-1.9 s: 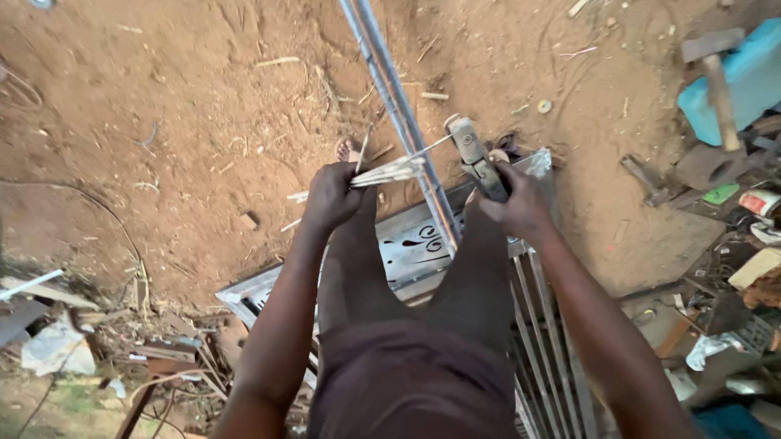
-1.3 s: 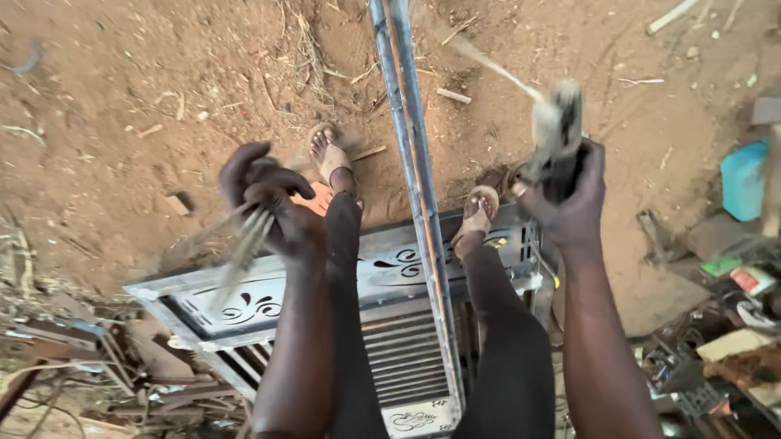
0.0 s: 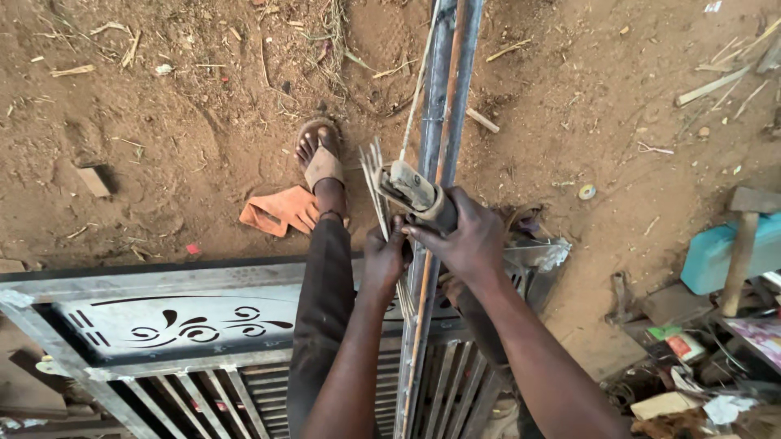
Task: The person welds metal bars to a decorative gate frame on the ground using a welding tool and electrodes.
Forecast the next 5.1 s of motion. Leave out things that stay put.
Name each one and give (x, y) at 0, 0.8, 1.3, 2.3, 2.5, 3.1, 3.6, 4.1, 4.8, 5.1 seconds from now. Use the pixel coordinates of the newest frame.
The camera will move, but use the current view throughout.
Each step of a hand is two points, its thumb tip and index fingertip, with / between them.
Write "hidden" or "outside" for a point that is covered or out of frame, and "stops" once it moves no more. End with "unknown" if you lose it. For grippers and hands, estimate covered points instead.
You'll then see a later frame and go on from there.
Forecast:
welding electrode holder: (417, 199) (370, 190) (378, 167) (321, 161) (318, 162) (321, 157) (323, 154) (330, 154) (329, 149) (324, 146)
bundle of welding electrodes: (388, 232) (357, 251) (351, 231) (337, 244) (338, 243) (339, 240) (334, 235) (339, 235) (335, 228) (333, 226)
left hand: (401, 218)/(409, 238) (373, 236)/(376, 246) (366, 212)/(368, 234) (348, 217)/(348, 236) (346, 216)/(351, 232) (344, 209)/(354, 219) (343, 194)/(350, 196) (345, 202)/(350, 202) (344, 203)/(347, 210) (342, 192)/(344, 196)
right hand: (410, 231)/(442, 196) (352, 223)/(388, 194) (349, 195)/(377, 176) (325, 194)/(348, 176) (322, 193)/(347, 180) (327, 193)/(346, 171) (328, 190)/(346, 170) (329, 190)/(348, 173) (327, 190)/(347, 162) (329, 183)/(344, 164)

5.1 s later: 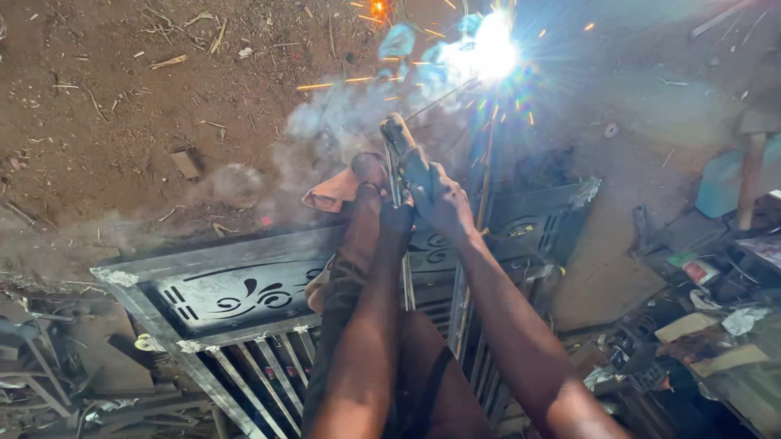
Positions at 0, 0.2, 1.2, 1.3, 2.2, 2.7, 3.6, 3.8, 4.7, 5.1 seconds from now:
left hand: (409, 192)/(408, 195) (410, 193)/(410, 193) (408, 192)/(411, 208) (407, 192)/(411, 206) (407, 200)/(405, 191) (409, 201)/(403, 181) (407, 194)/(406, 179) (408, 197)/(405, 184) (407, 202)/(411, 198) (405, 203)/(406, 208)

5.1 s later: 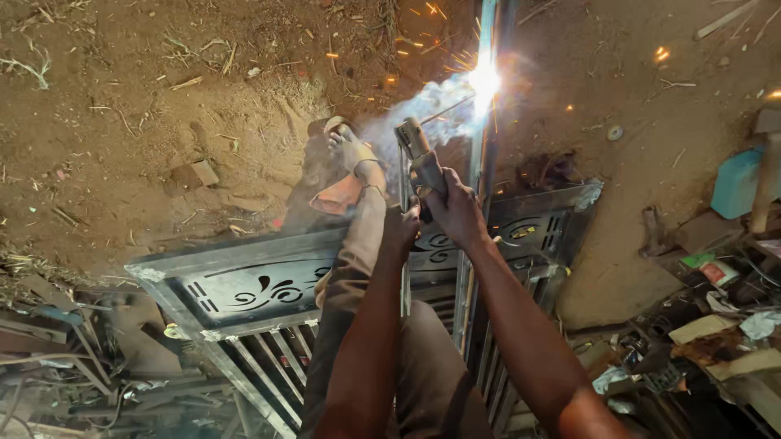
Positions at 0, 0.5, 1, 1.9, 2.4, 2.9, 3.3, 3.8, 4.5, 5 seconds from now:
welding electrode holder: (422, 157) (422, 160) (426, 160) (426, 159) (424, 161) (423, 164) (413, 169) (567, 151) stops
bundle of welding electrodes: (405, 226) (405, 229) (407, 228) (408, 227) (405, 229) (404, 231) (401, 237) (509, 180) (567, 187) (560, 193)
left hand: (416, 206)/(418, 211) (419, 208)/(421, 211) (422, 210)/(423, 217) (422, 210)/(422, 221) (418, 207)/(418, 219) (417, 213)/(417, 227) (412, 220)/(415, 220) (510, 196)/(504, 182) (568, 192)/(582, 160) (564, 197)/(573, 162)
right hand: (431, 191)/(437, 171) (431, 195)/(439, 171) (434, 190)/(443, 171) (434, 190)/(441, 168) (432, 195)/(437, 179) (430, 194)/(439, 179) (423, 200)/(433, 186) (539, 179)/(569, 156) (546, 160)/(548, 155) (552, 156)/(550, 157)

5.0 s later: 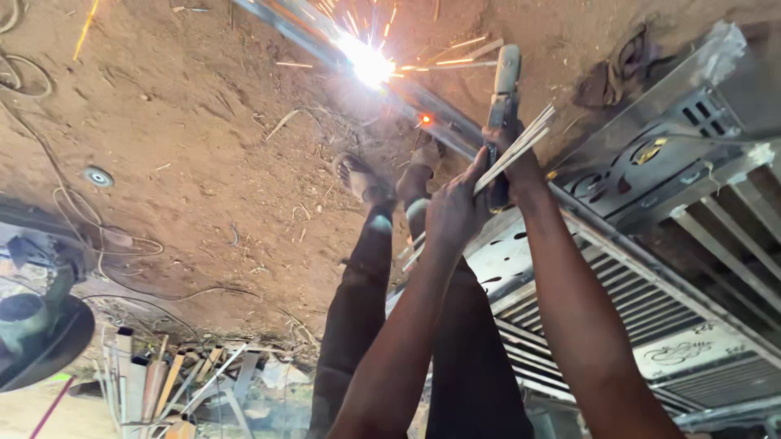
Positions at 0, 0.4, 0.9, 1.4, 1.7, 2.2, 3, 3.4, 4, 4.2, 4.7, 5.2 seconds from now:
welding electrode holder: (502, 116) (500, 103) (490, 101) (489, 88) (486, 87) stops
bundle of welding electrodes: (482, 184) (480, 165) (478, 137) (472, 127) stops
left hand: (491, 186)/(482, 143) (493, 162)/(488, 119) (496, 131)/(479, 138) (498, 117)/(473, 127) (497, 115)/(477, 126) (492, 116)/(472, 127) (490, 112)/(473, 127) (488, 115)/(475, 128) (489, 113)/(476, 127) (490, 114)/(477, 127) (492, 115)/(473, 122) (490, 112)/(476, 128)
right hand: (488, 130)/(496, 126) (494, 104)/(492, 113) (485, 99)/(479, 108) (480, 88)/(485, 97) (478, 91)/(488, 105) (474, 89)/(474, 96) (475, 92)/(470, 98) (476, 93)/(471, 96) stops

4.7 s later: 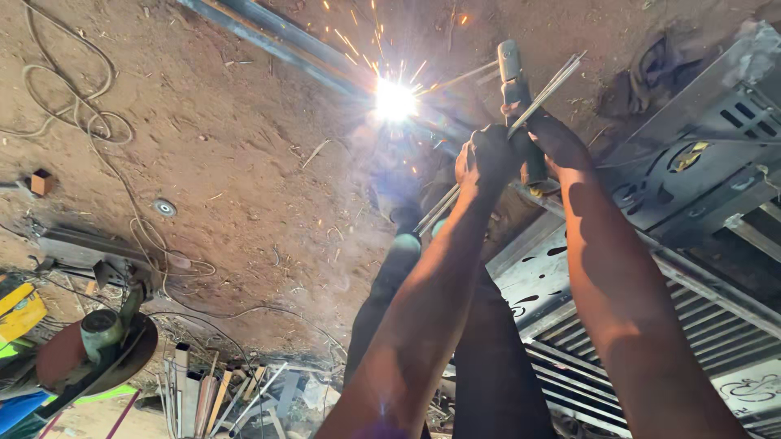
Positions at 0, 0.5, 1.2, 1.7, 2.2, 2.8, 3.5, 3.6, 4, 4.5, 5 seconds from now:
welding electrode holder: (516, 104) (520, 103) (514, 78) (457, 68) (469, 75) stops
bundle of welding electrodes: (502, 141) (505, 142) (492, 144) (445, 129) (457, 131) stops
left hand: (529, 129)/(511, 138) (527, 127)/(514, 143) (505, 145)/(491, 137) (458, 125)/(446, 124) (470, 129)/(459, 126) (470, 126)/(459, 128) (469, 125)/(457, 124) (469, 124)/(458, 124) (472, 126)/(461, 125) (474, 126)/(461, 127) (475, 122)/(463, 120)
right hand: (516, 111)/(511, 111) (510, 110)/(509, 106) (494, 112)/(503, 100) (444, 98)/(455, 66) (461, 102)/(466, 82) (464, 103)/(468, 87) (463, 97)/(463, 84) (466, 97)/(465, 86) stops

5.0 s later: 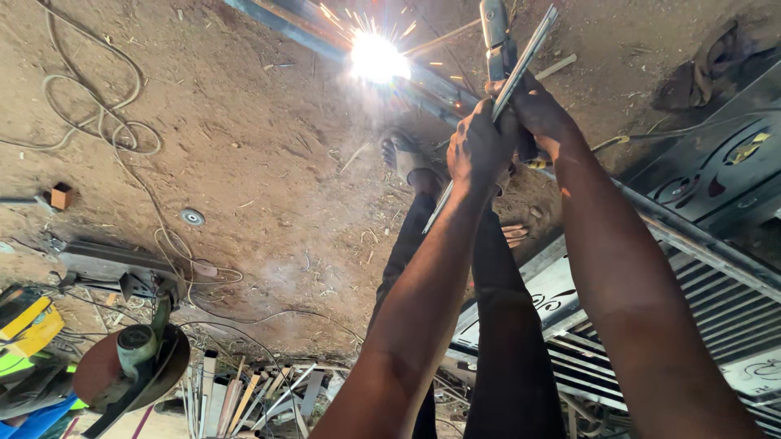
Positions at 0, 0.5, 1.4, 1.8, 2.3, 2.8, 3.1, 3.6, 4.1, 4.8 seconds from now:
welding electrode holder: (500, 62) (501, 65) (499, 68) (502, 69) (465, 77) (349, 193) (177, 233) (365, 155) (398, 151) (411, 165)
bundle of welding electrodes: (493, 117) (495, 119) (493, 119) (495, 121) (475, 140) (402, 212) (236, 234) (440, 174) (476, 172) (489, 179)
left hand: (510, 111)/(495, 109) (513, 111)/(499, 114) (512, 108)/(498, 114) (514, 111)/(501, 117) (479, 149)/(467, 131) (404, 201)/(406, 185) (339, 187)/(343, 170) (426, 167)/(440, 146) (454, 161)/(472, 143) (469, 167)/(481, 152)
right hand: (495, 87)/(496, 76) (497, 92)/(498, 82) (496, 90)/(494, 83) (504, 86)/(496, 88) (478, 116)/(497, 91) (376, 214)/(369, 179) (226, 238)/(189, 212) (395, 177)/(388, 144) (427, 172)/(422, 140) (436, 182)/(427, 151)

